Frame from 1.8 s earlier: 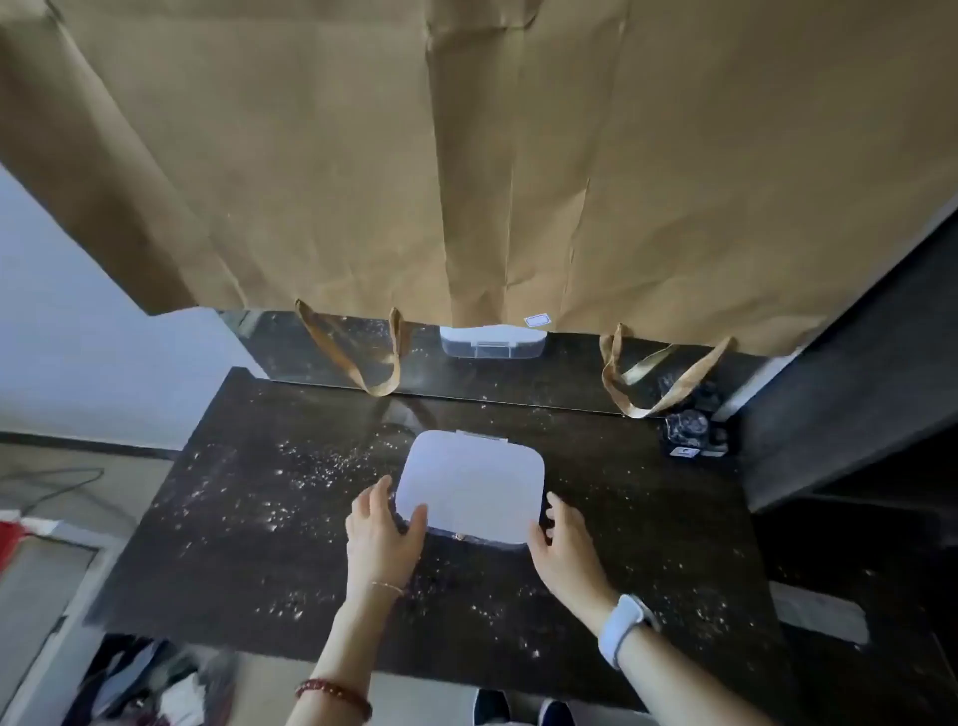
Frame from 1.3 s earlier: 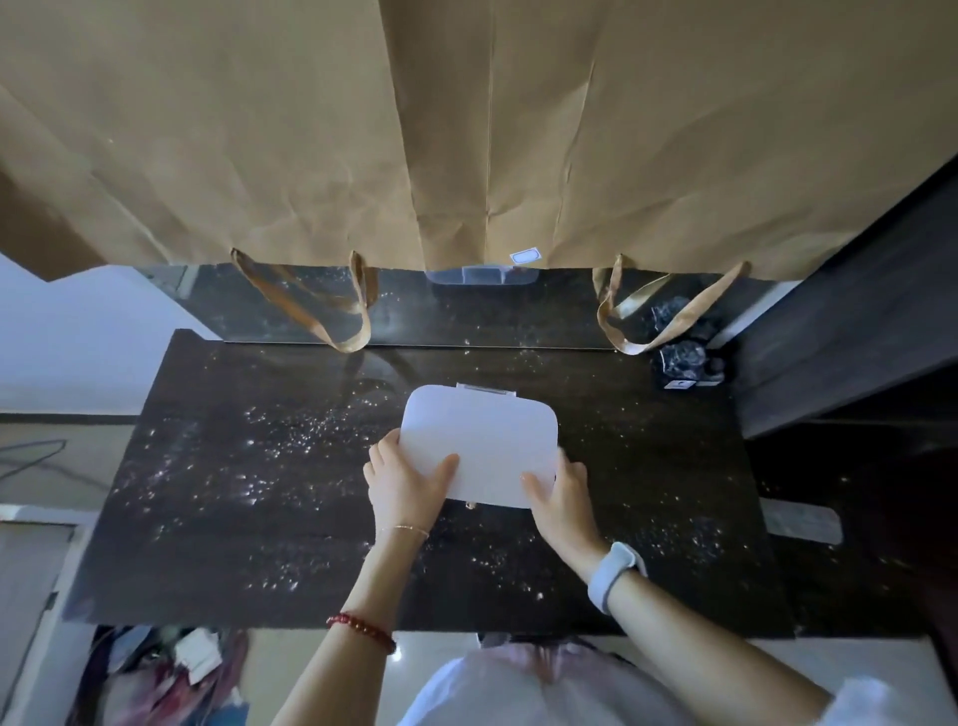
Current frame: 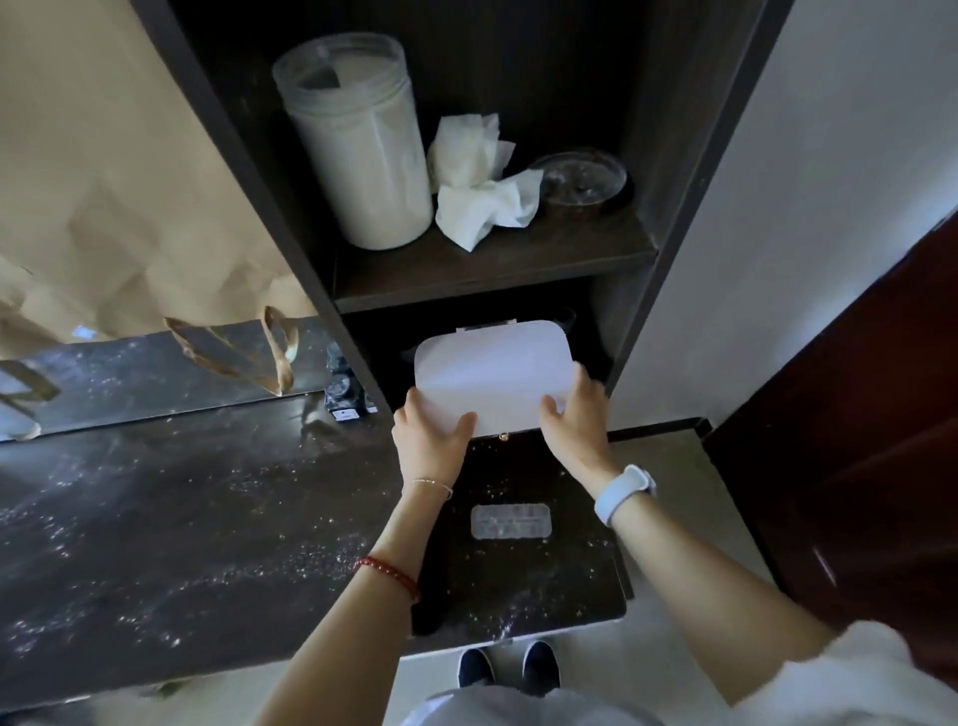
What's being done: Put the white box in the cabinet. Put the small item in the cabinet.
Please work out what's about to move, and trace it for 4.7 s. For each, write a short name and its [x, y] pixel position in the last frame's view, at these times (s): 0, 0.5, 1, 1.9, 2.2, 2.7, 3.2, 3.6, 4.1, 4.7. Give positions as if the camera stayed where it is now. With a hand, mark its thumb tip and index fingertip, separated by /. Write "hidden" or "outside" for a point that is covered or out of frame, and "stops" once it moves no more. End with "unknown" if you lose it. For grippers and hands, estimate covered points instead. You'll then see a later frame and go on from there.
white-lidded storage box: [494, 379] [493, 353] [489, 360] stops
small clear plastic case: [510, 521] [510, 521] [510, 521] [478, 513] [476, 439] [474, 342] [476, 347] [476, 348] [521, 340] [535, 346]
large black ink bottle: [343, 397] [343, 397] [343, 397] [343, 397] [343, 397] [343, 397] [348, 398] [340, 437] [431, 444] [485, 344]
left hand: [472, 412]/[419, 387] [476, 383]/[418, 366] [421, 512]/[395, 481] [417, 524]/[391, 492] [415, 527]/[391, 492] [389, 501]/[375, 476] [354, 416]/[335, 370] [358, 447]/[326, 426] [451, 464]/[421, 420] [494, 361]/[469, 310]
right hand: [546, 392]/[573, 355] [537, 368]/[564, 335] [529, 540]/[529, 509] [489, 544]/[497, 505] [480, 463]/[496, 416] [472, 367]/[501, 342] [473, 368]/[501, 342] [470, 370]/[500, 343] [521, 371]/[533, 354] [540, 389]/[539, 357]

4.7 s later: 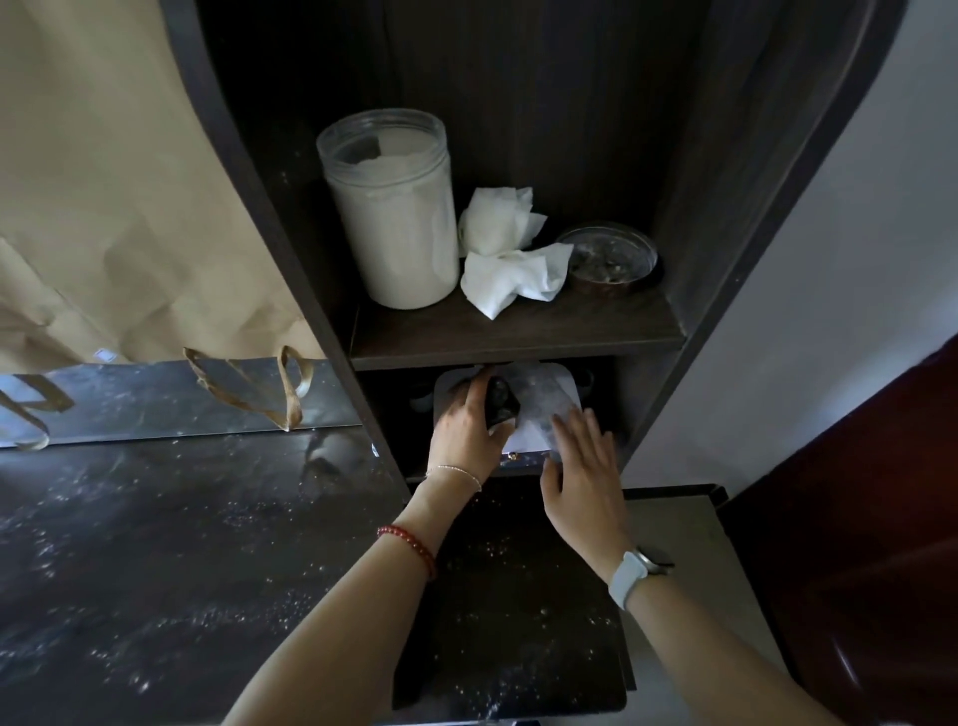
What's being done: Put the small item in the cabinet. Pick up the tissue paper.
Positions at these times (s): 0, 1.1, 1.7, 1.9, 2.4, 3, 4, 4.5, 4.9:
small glass ink bottle: hidden hidden [458, 483] [521, 448] [505, 423] stops
left hand: [507, 419]/[485, 365] [314, 568]/[300, 520] [376, 493]/[359, 445] [394, 446]/[374, 396] [391, 447]/[372, 401] [394, 539]/[370, 482] outside unknown
right hand: [551, 454]/[553, 419] [374, 461]/[375, 442] [443, 491]/[458, 451] [503, 458]/[527, 421] [492, 425]/[517, 407] [497, 533]/[520, 495] outside unknown

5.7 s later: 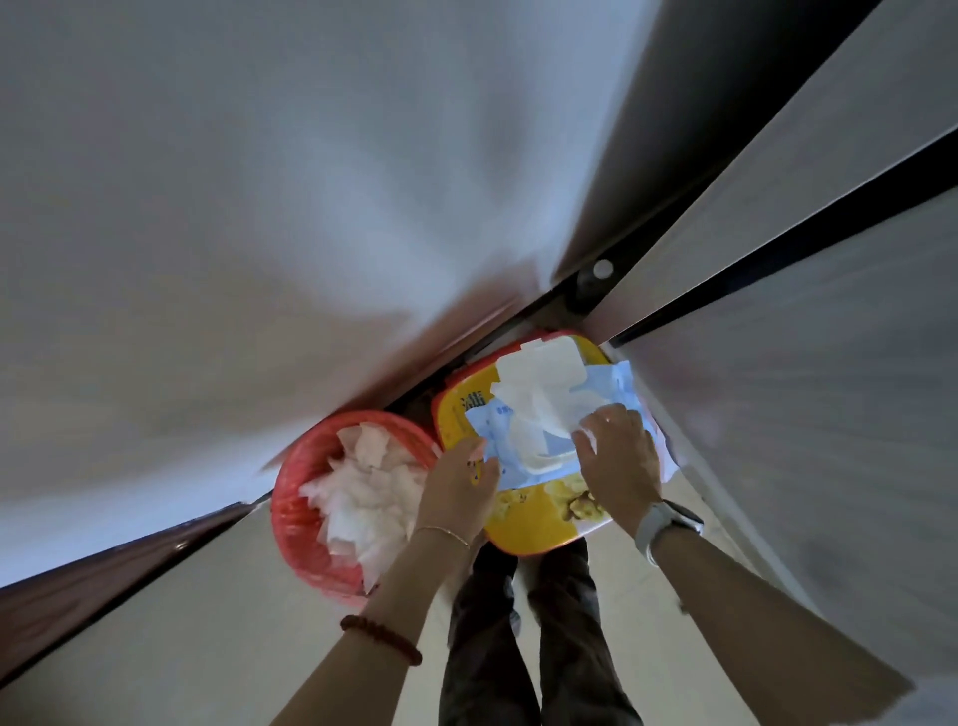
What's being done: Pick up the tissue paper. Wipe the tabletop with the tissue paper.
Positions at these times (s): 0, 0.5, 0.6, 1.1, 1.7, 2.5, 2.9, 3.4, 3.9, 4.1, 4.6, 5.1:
white tissue sheet: [551, 415] [525, 539] [441, 628] hidden hidden hidden outside outside outside outside outside outside
left hand: [491, 457]/[482, 434] [487, 468]/[504, 459] [379, 562]/[392, 535] unknown
right hand: [580, 432]/[586, 433] [614, 560]/[631, 594] outside/[554, 649] unknown

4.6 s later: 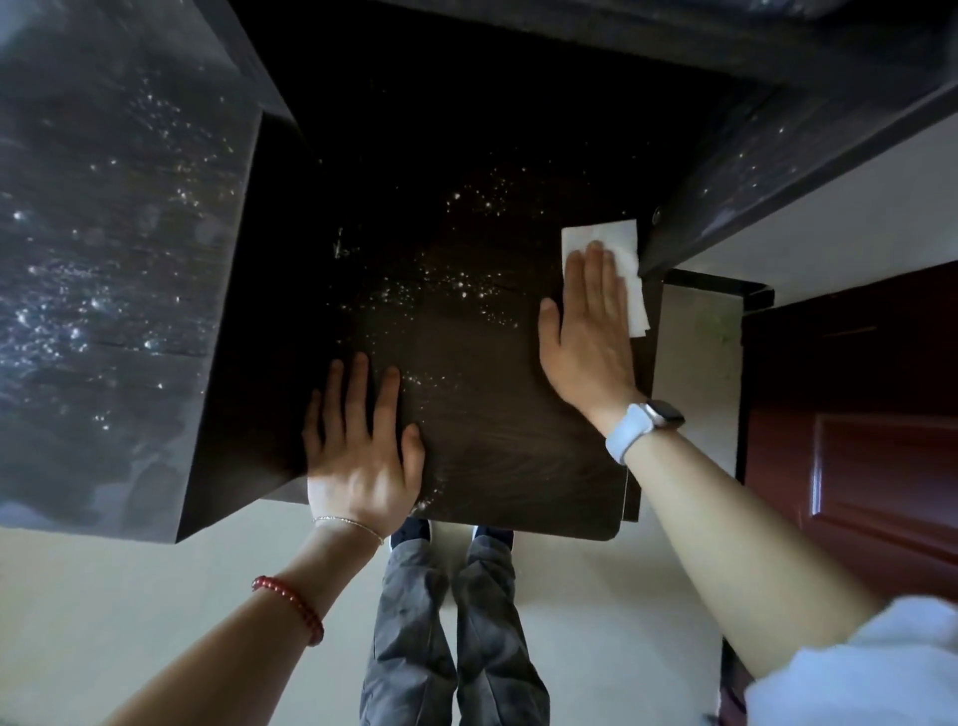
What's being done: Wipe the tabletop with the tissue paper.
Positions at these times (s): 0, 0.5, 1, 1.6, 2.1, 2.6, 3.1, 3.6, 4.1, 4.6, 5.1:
white tissue sheet: [603, 274] [497, 257] [432, 181] [619, 245] [613, 196] [614, 175] [649, 333] [610, 376] [508, 374] [456, 308] [409, 225]
right hand: [549, 296]/[581, 246] [461, 303]/[460, 257] [400, 202]/[393, 160] [555, 246]/[618, 217] [558, 210]/[584, 167] [566, 189]/[588, 147] [600, 354]/[631, 305] [559, 419]/[566, 365] [479, 437]/[462, 381] [447, 361]/[413, 312] [381, 275]/[361, 212]

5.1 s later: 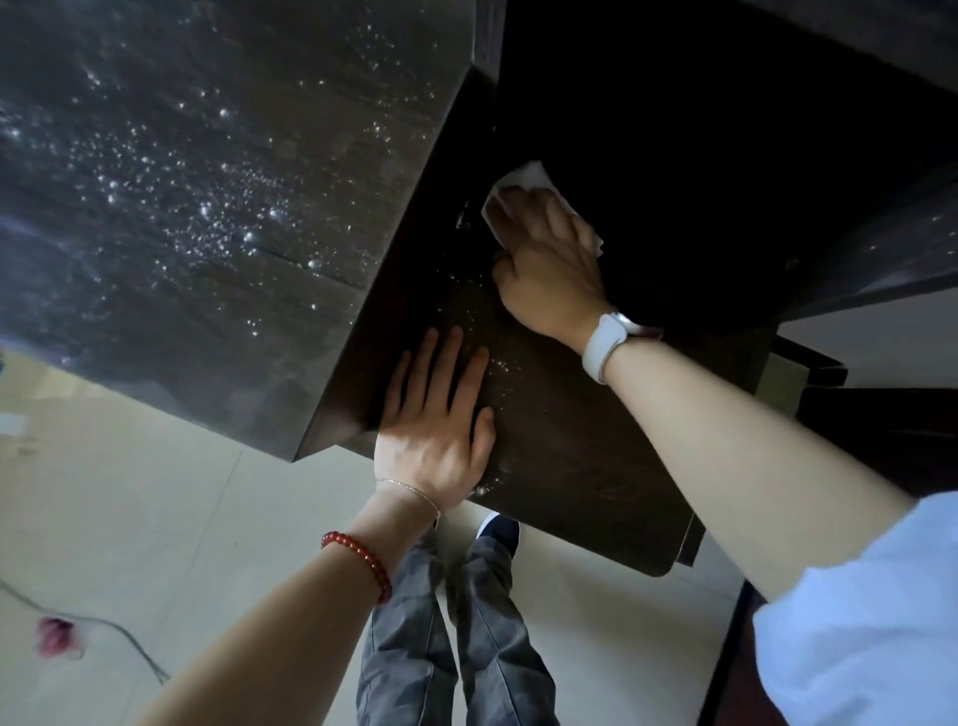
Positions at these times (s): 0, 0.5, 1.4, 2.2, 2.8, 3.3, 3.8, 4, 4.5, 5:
white tissue sheet: [536, 211] [491, 236] [458, 300] [475, 299] [464, 411] [469, 457] [486, 386] [440, 436] [493, 464] [535, 378]
left hand: [486, 400]/[472, 345] [464, 393]/[446, 342] [441, 445]/[430, 390] [370, 498]/[377, 441] [380, 500]/[375, 444] [359, 493]/[371, 444] [364, 510]/[372, 451] [333, 511]/[340, 454] [302, 498]/[308, 424] [422, 517]/[444, 457]
right hand: [495, 253]/[491, 187] [470, 261]/[472, 194] [468, 346]/[435, 289] [444, 354]/[425, 300] [435, 478]/[420, 416] [419, 508]/[423, 442] [438, 432]/[444, 368] [419, 492]/[394, 432] [472, 528]/[453, 442] [516, 425]/[512, 350]

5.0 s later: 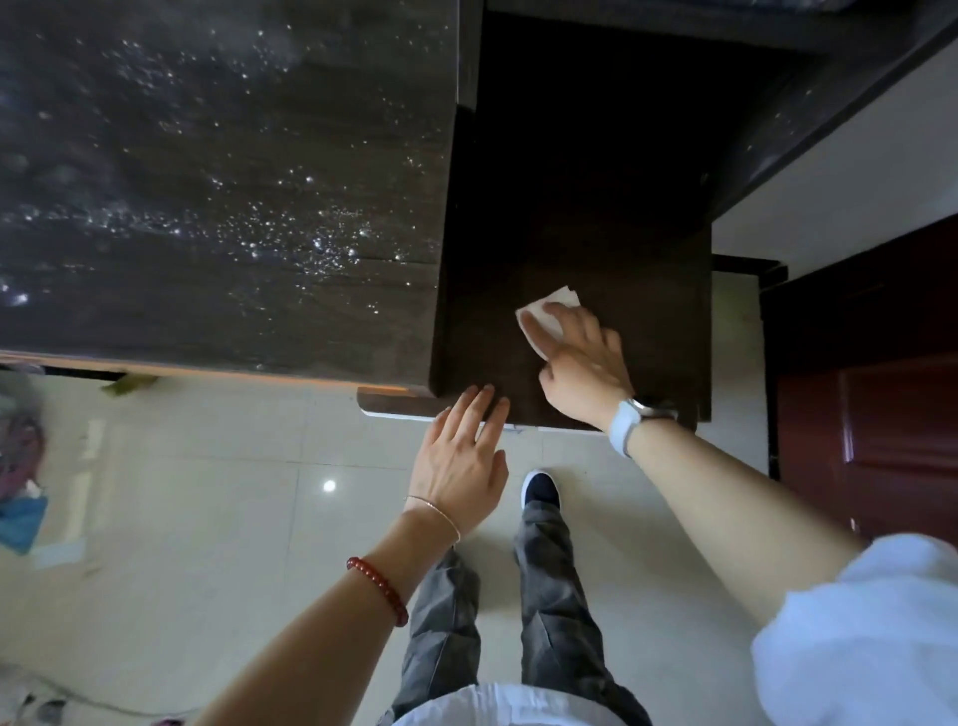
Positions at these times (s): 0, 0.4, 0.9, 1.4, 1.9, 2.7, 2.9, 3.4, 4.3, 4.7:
white tissue sheet: [549, 319] [475, 226] [475, 245] [614, 310] [659, 363] [471, 329] [415, 272] [386, 210] [209, 247] [66, 295]
left hand: [502, 443]/[500, 400] [511, 398]/[494, 359] [513, 392]/[495, 351] [510, 408]/[492, 365] [518, 426]/[495, 380] [222, 520]/[246, 459] [72, 470]/[130, 399] [95, 195]/[114, 154] [89, 135]/[119, 68] [88, 135]/[119, 68]
right hand: [546, 358]/[525, 303] [474, 260]/[457, 206] [487, 267]/[456, 225] [599, 355]/[588, 309] [654, 408]/[639, 353] [498, 377]/[462, 293] [447, 324]/[418, 233] [330, 245]/[356, 199] [147, 273]/[180, 212] [7, 332]/[29, 259]

